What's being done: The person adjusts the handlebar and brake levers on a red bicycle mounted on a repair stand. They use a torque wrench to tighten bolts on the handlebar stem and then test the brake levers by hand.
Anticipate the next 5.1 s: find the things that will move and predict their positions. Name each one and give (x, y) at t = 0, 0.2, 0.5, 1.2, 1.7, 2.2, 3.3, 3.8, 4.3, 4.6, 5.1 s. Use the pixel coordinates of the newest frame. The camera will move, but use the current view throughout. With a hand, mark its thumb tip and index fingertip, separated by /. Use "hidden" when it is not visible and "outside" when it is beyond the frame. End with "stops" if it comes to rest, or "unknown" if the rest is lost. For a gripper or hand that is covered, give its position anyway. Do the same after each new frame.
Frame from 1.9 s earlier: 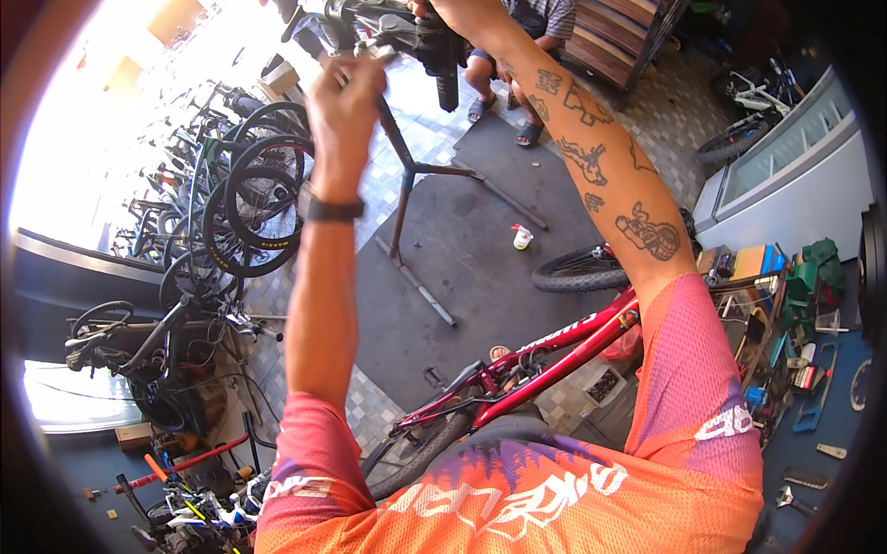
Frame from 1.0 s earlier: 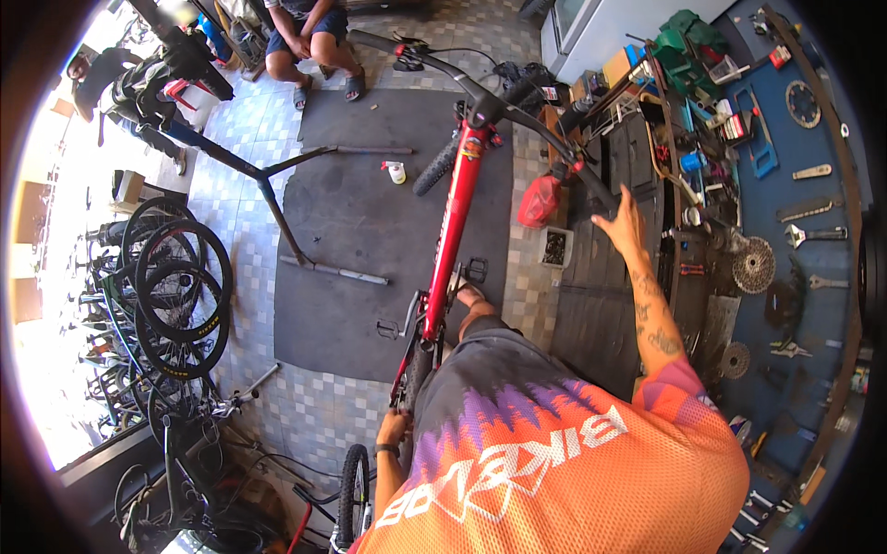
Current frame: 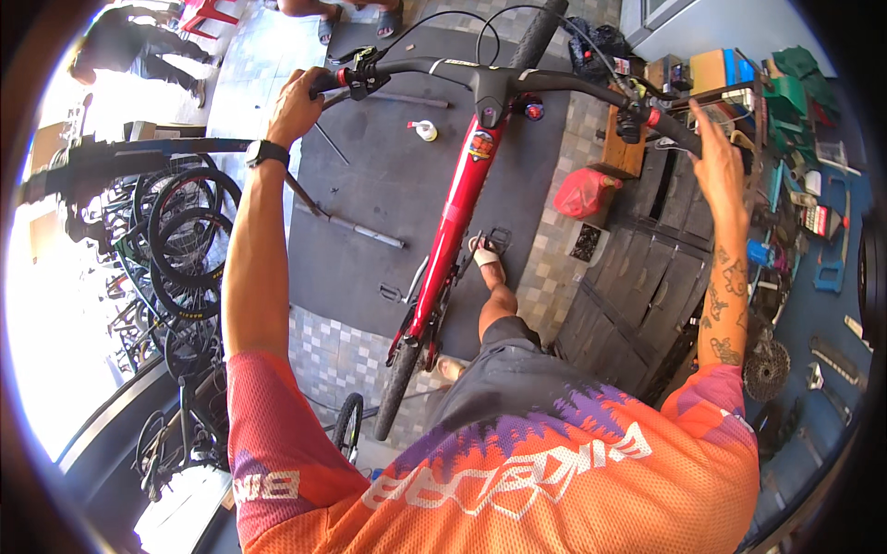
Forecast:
red mountain bike: (460, 201) (472, 179) (473, 170) (523, 226) (520, 230) (536, 279) (528, 267) (460, 227) (445, 209) (454, 209) (460, 204)
T-handle hex wrench: (326, 138) (334, 158) (342, 171) (344, 206) (355, 198) (361, 234) (356, 156) (343, 133) (332, 126) (316, 80) (328, 39)
left hand: (317, 98)/(327, 68) (326, 114)/(329, 90) (331, 127)/(334, 98) (334, 153)/(338, 111) (340, 148)/(352, 106) (350, 181)/(357, 141) (350, 102)/(380, 62) (327, 85)/(353, 45) (319, 79)/(342, 43) (311, 52)/(314, 20) (327, 31)/(342, 24)
right hand: (697, 150)/(694, 97) (687, 120)/(681, 66) (688, 115)/(675, 58) (678, 140)/(681, 100) (691, 163)/(695, 121) (695, 204)/(697, 160) (660, 235)/(687, 200) (649, 215)/(672, 172) (644, 192)/(671, 148) (652, 182)/(676, 162) (656, 174)/(667, 168)

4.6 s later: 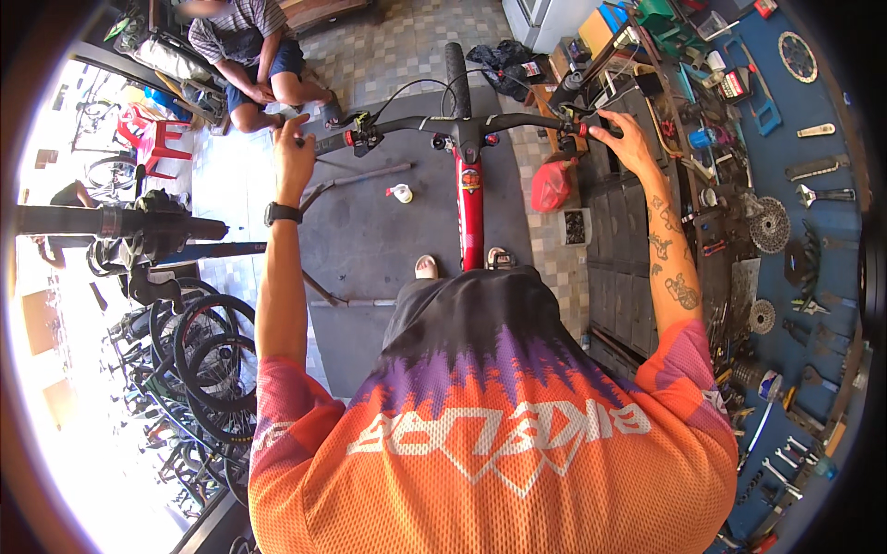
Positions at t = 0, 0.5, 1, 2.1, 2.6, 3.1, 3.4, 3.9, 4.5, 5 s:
red mountain bike: (471, 208) (472, 206) (472, 193) (474, 191) (474, 191) (473, 192) (475, 197) (479, 221) stops
T-handle hex wrench: (319, 159) (315, 126) (328, 102) (334, 101) (323, 79) (333, 89) (341, 100) (346, 133) (347, 151) (347, 149)
left hand: (308, 137)/(302, 111) (312, 119)/(321, 112) (320, 102)/(326, 97) (322, 104)/(329, 98) (326, 80)/(334, 78) (323, 90)/(330, 88) (334, 98)/(339, 97) (338, 126)/(344, 128) (336, 141)/(344, 143) (336, 138)/(343, 140)
right hand: (593, 132)/(602, 110) (592, 125)/(598, 119) (583, 112)/(597, 105) (584, 114)/(599, 106) (585, 114)/(597, 106) (586, 115)/(598, 107) (589, 121)/(602, 113) (595, 149)/(608, 140) (598, 164)/(610, 154) (596, 161)/(608, 152)

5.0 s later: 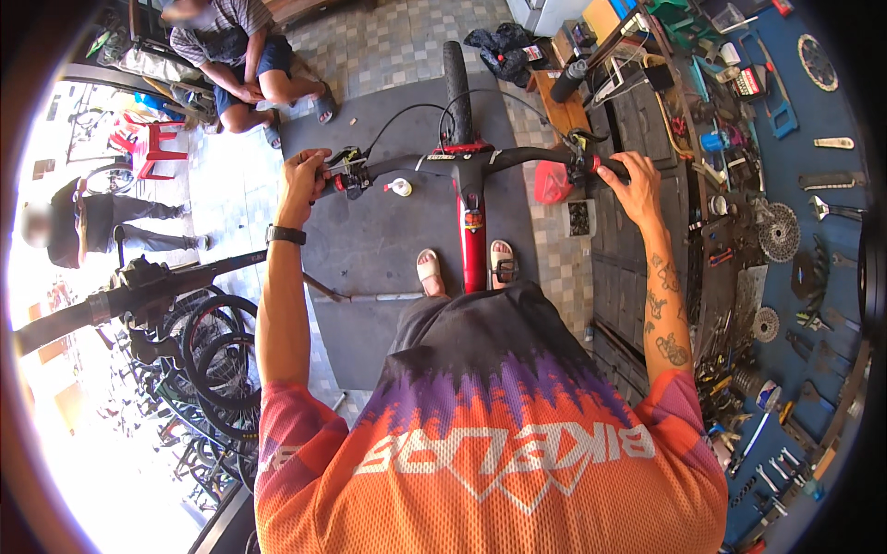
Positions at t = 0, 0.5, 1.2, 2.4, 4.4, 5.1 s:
red mountain bike: (473, 242) (473, 240) (472, 215) stops
T-handle hex wrench: (333, 163) (330, 158) (327, 121) (326, 105) (323, 108) (328, 104)
left hand: (320, 153)/(328, 153) (320, 150)/(329, 151) (318, 110)/(324, 110) (310, 100)/(316, 95) (307, 104)/(315, 98) (312, 98)/(318, 92)
right hand: (600, 170)/(614, 159) (600, 168)/(614, 157) (597, 133)/(613, 123) (597, 125)/(611, 106) (620, 100)/(623, 92) (647, 82)/(652, 102)

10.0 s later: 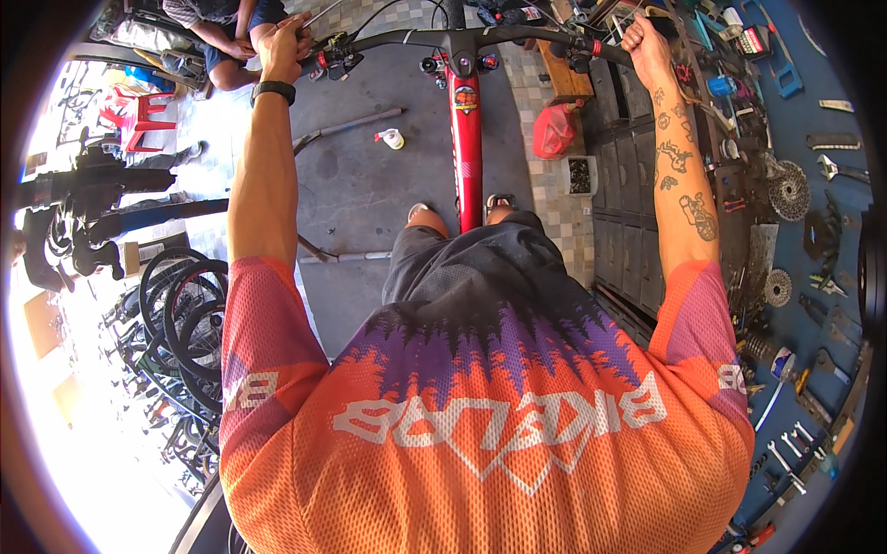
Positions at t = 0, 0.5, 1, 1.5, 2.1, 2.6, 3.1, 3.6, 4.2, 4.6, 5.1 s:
T-handle hex wrench: (316, 17) (316, 16) (316, 15) (430, 173) (537, 138) (510, 101) (512, 102) (511, 95) (525, 95) (514, 90) (517, 102)
left hand: (304, 16)/(310, 12) (304, 16)/(310, 12) (302, 17)/(309, 13) (414, 122)/(442, 142) (487, 109)/(500, 113) (470, 89)/(478, 89) (458, 85)/(469, 83) (451, 86)/(465, 85) (449, 86)/(462, 86) (456, 88)/(466, 89) (449, 93)/(460, 94)
right hand: (637, 16)/(643, 35) (636, 15)/(642, 34) (636, 16)/(642, 35) (522, 165)/(532, 159) (545, 151)/(542, 135) (533, 120)/(530, 97) (528, 116)/(527, 90) (529, 107)/(534, 90) (535, 63)/(551, 62) (528, 92)/(539, 108) (528, 76)/(514, 84)

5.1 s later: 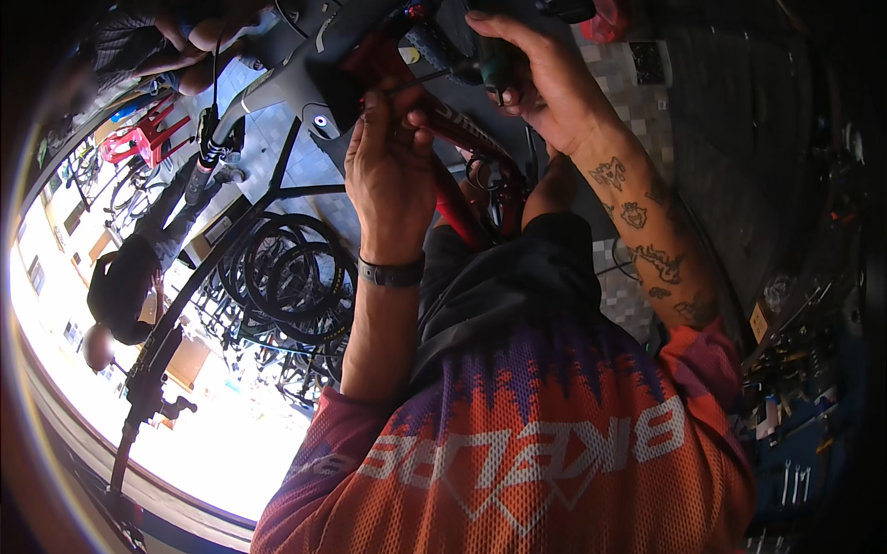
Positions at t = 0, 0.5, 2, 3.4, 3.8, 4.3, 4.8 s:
red mountain bike: (443, 166) (443, 166) (443, 166) (403, 183) (397, 124) stops
T-handle hex wrench: (478, 66) (488, 185) (336, 138) (299, 146) (282, 177) (261, 192) (258, 172)
left hand: (358, 108)/(386, 83) (484, 168)/(479, 180) (298, 155)/(315, 125) (292, 160)/(279, 142) (252, 189)/(266, 152) (275, 194)/(244, 182) (271, 177)/(252, 169)
right hand: (482, 13)/(463, 36) (513, 194)/(503, 145) (368, 106)/(371, 96) (384, 147)/(397, 110) (383, 156)/(395, 120) (544, 151)/(552, 132) (594, 183)/(610, 169)

